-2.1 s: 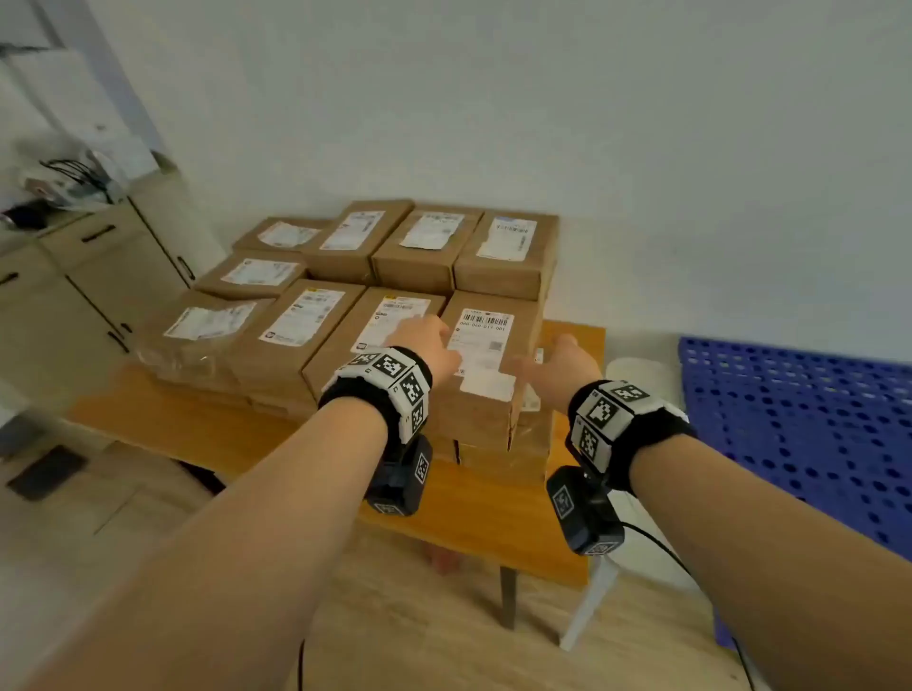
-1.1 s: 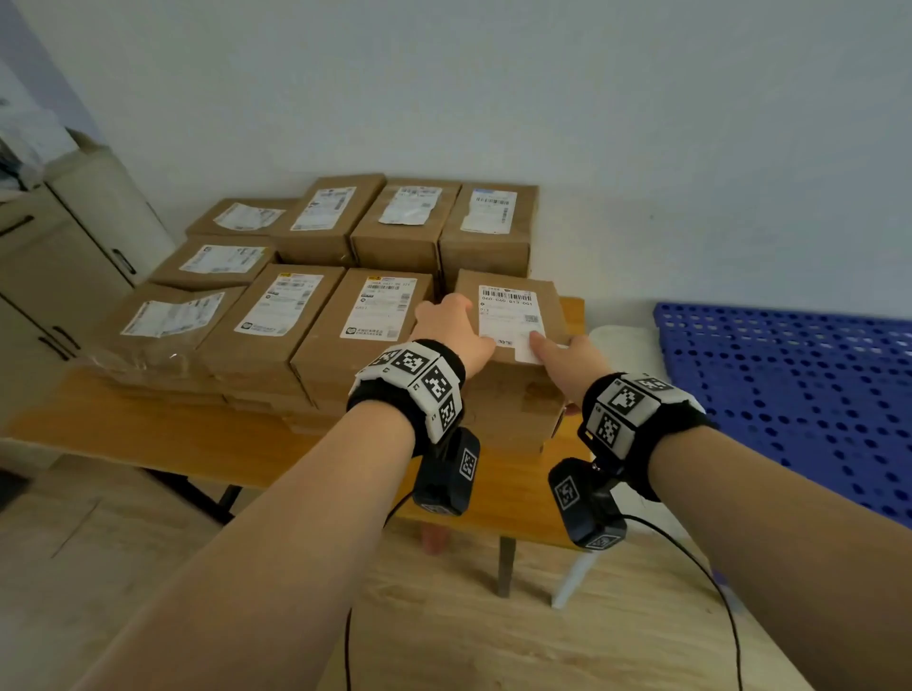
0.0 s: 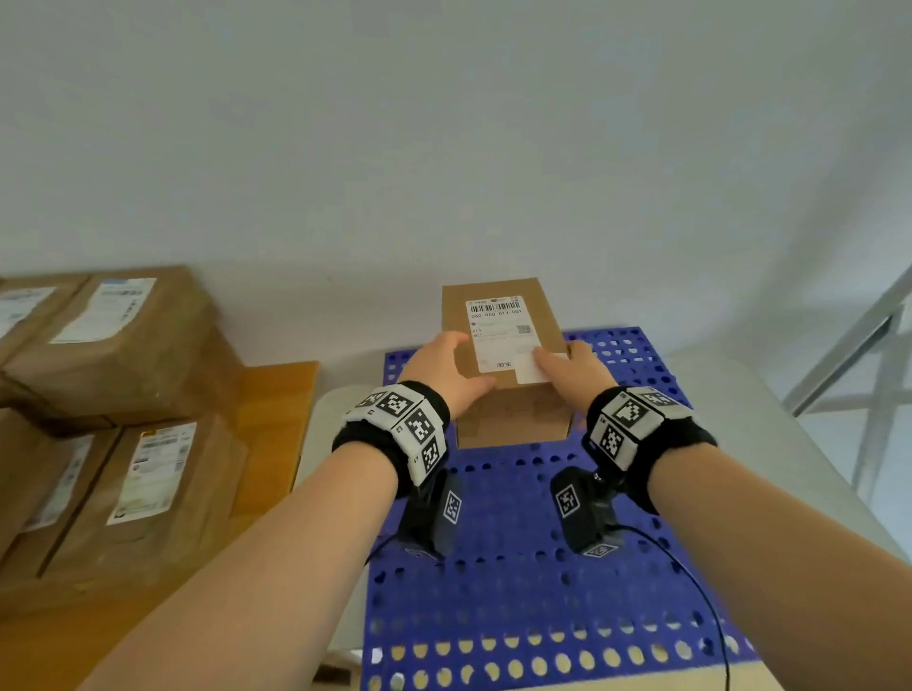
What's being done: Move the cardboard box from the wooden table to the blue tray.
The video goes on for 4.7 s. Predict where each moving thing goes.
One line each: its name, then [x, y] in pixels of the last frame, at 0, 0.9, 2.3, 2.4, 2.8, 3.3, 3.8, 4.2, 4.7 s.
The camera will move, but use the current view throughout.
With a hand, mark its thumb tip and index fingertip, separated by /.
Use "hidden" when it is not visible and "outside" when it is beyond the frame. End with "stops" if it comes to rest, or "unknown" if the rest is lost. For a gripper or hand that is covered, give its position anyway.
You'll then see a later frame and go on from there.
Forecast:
cardboard box with white label and extra sticker: [506, 359] [589, 354] [592, 353] [592, 354] [590, 353] [594, 350] stops
left hand: [495, 374]/[464, 332] [592, 376]/[571, 346] [599, 366]/[561, 349] [598, 365]/[561, 349] [600, 362]/[560, 345] [579, 350]/[551, 340] [419, 374]/[408, 366] [26, 550]/[44, 517] outside
right hand: [539, 348]/[557, 348] [623, 349]/[631, 344] [641, 350]/[641, 348] [641, 349]/[642, 348] [640, 345]/[642, 343] [644, 328]/[650, 317] [484, 341]/[481, 353] [159, 494]/[170, 497] outside

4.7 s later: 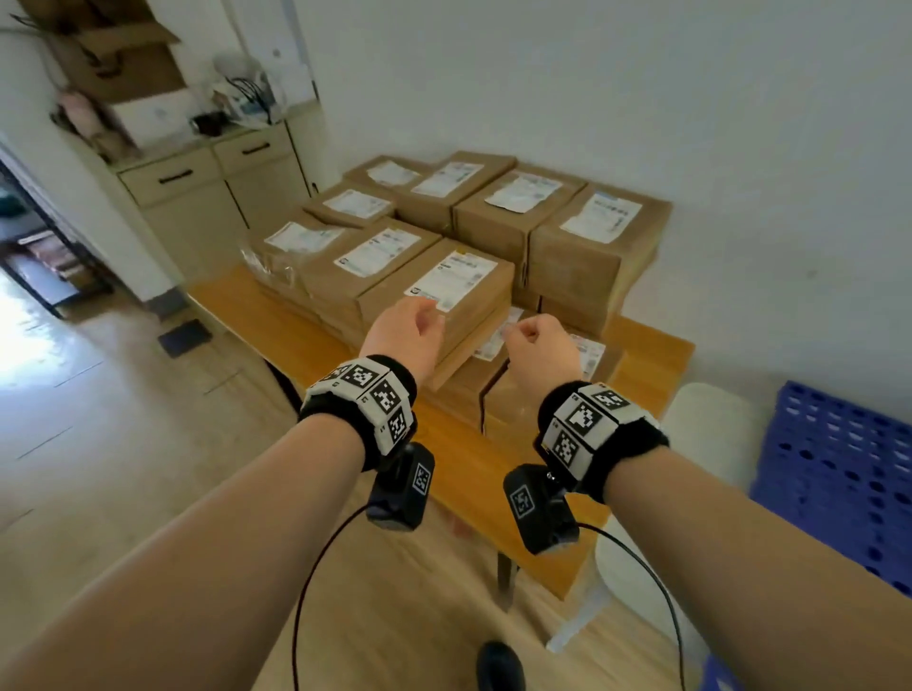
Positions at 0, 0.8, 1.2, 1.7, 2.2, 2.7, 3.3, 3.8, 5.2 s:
cardboard box with yellow-marked label: [443, 299] [437, 298] [446, 316] [592, 365] [865, 486] outside outside outside outside
left hand: [440, 313]/[435, 299] [396, 301]/[394, 279] [398, 307]/[397, 276] [554, 380]/[554, 310] [884, 551]/[841, 441] outside outside outside outside
right hand: [512, 320]/[515, 327] [423, 311]/[456, 331] [442, 330]/[474, 338] [596, 390]/[656, 385] outside outside outside outside outside

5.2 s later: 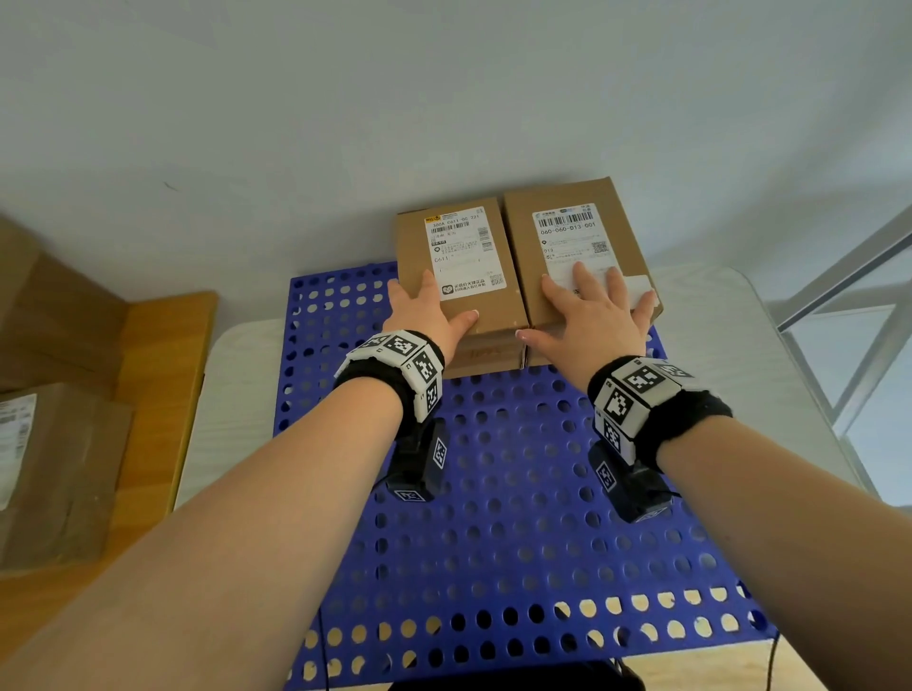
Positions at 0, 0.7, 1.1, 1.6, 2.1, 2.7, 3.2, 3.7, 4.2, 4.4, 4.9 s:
left hand: [473, 309]/[422, 267] [472, 310]/[422, 267] [446, 302]/[417, 267] [242, 344]/[224, 308] outside outside outside outside outside outside outside
right hand: [517, 325]/[543, 270] [512, 329]/[543, 269] [497, 327]/[515, 251] [305, 352]/[318, 286] outside outside outside outside outside outside outside

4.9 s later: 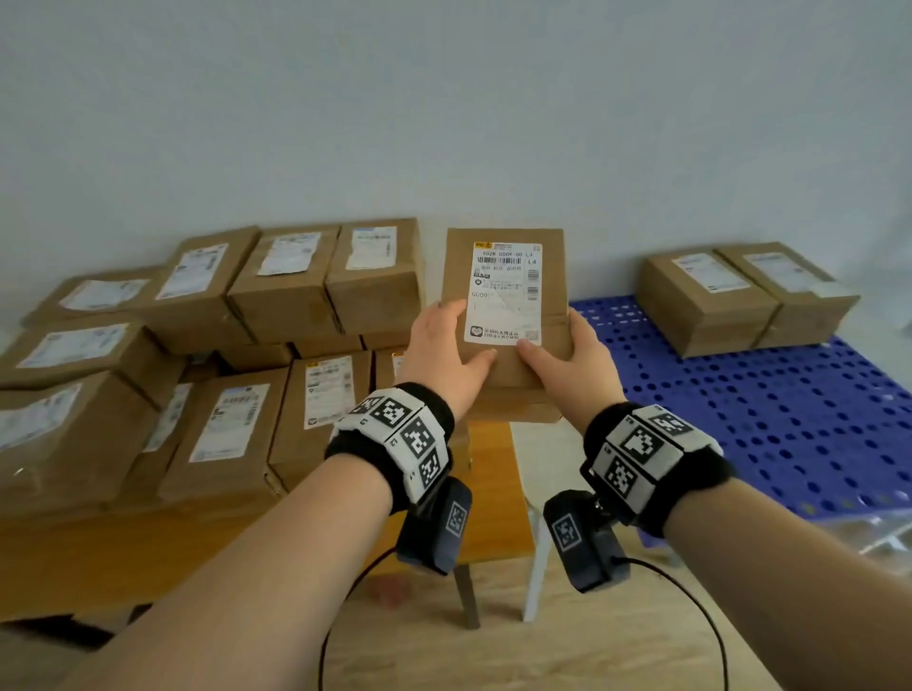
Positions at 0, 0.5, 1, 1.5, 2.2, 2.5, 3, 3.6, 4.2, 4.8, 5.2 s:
cardboard box with yellow-marked label: [506, 316] [617, 305] [634, 315] [631, 331] [627, 317] [622, 307] stops
left hand: [491, 344]/[468, 295] [639, 353]/[594, 291] [682, 334]/[633, 295] [663, 349]/[615, 316] [672, 335]/[639, 309] [663, 327]/[639, 302] [663, 326]/[640, 302] [660, 326]/[639, 300] [673, 308]/[658, 288] [589, 318]/[567, 292] [430, 360]/[408, 327]
right hand: [505, 336]/[539, 308] [655, 316]/[676, 292] [680, 311]/[686, 292] [679, 330]/[678, 313] [710, 309]/[697, 290] [709, 310]/[696, 289] [708, 313]/[695, 291] [707, 313]/[695, 290] [719, 315]/[698, 285] [625, 309]/[606, 277] [480, 360]/[467, 311]

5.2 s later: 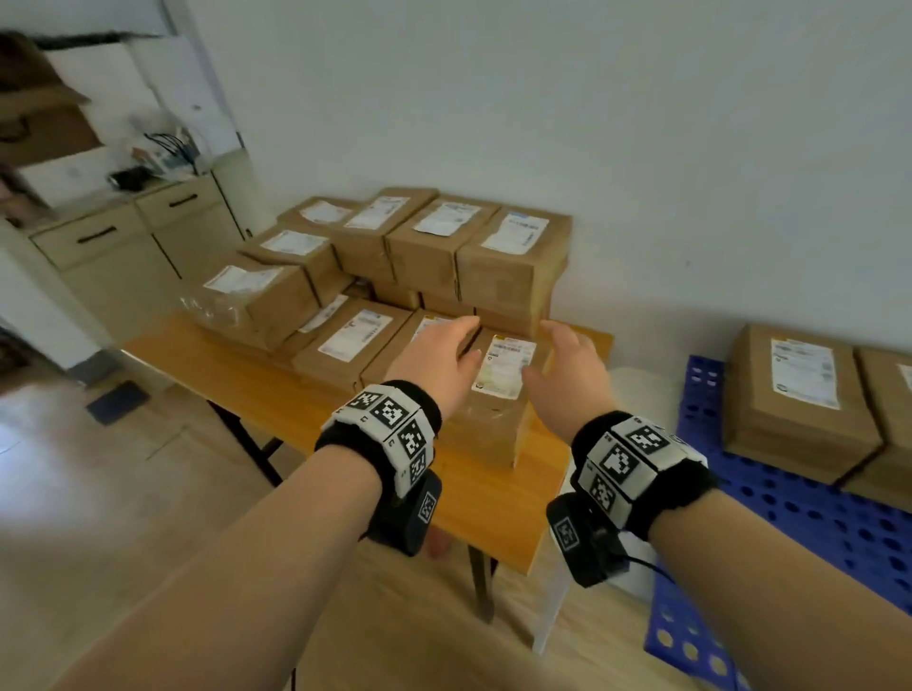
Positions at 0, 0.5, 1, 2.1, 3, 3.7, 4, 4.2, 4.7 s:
cardboard box with blue-marked label: [516, 258] [516, 258] [518, 261] [585, 337] outside outside outside outside outside
left hand: [478, 342]/[477, 308] [462, 268]/[460, 240] [479, 256]/[473, 240] [521, 335]/[513, 327] outside outside outside outside outside
right hand: [530, 363]/[544, 316] [503, 262]/[547, 247] [522, 248]/[544, 275] [608, 371]/[633, 365] outside outside outside outside outside

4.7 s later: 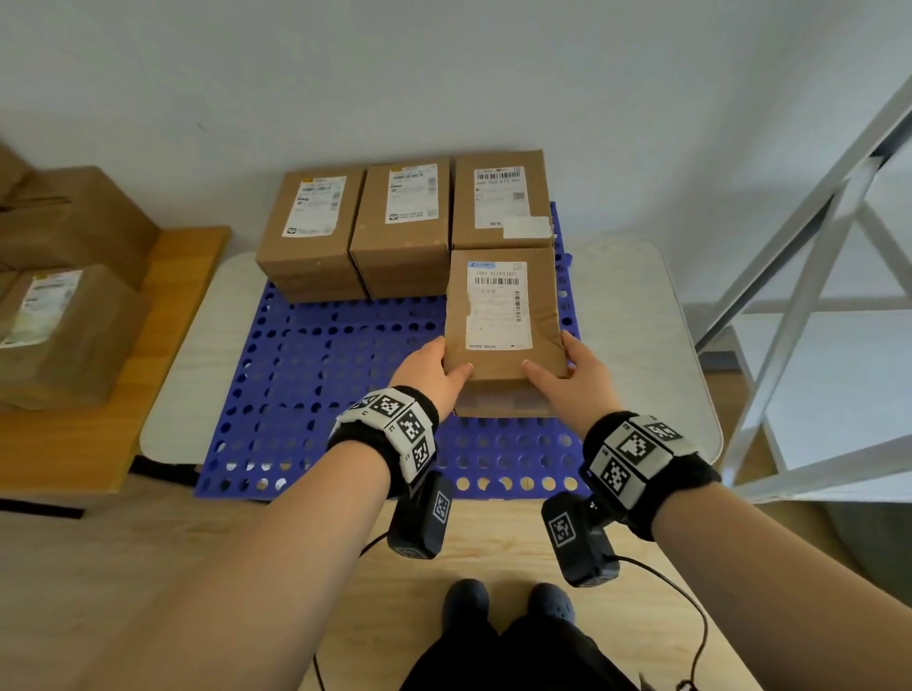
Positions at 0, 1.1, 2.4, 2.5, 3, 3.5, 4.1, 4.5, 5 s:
left hand: [469, 359]/[451, 336] [470, 358]/[460, 342] [239, 362]/[257, 348] [150, 375]/[175, 355] outside outside outside outside outside
right hand: [523, 359]/[562, 325] [531, 360]/[565, 329] [333, 336]/[324, 307] [253, 343]/[246, 311] outside outside outside outside outside

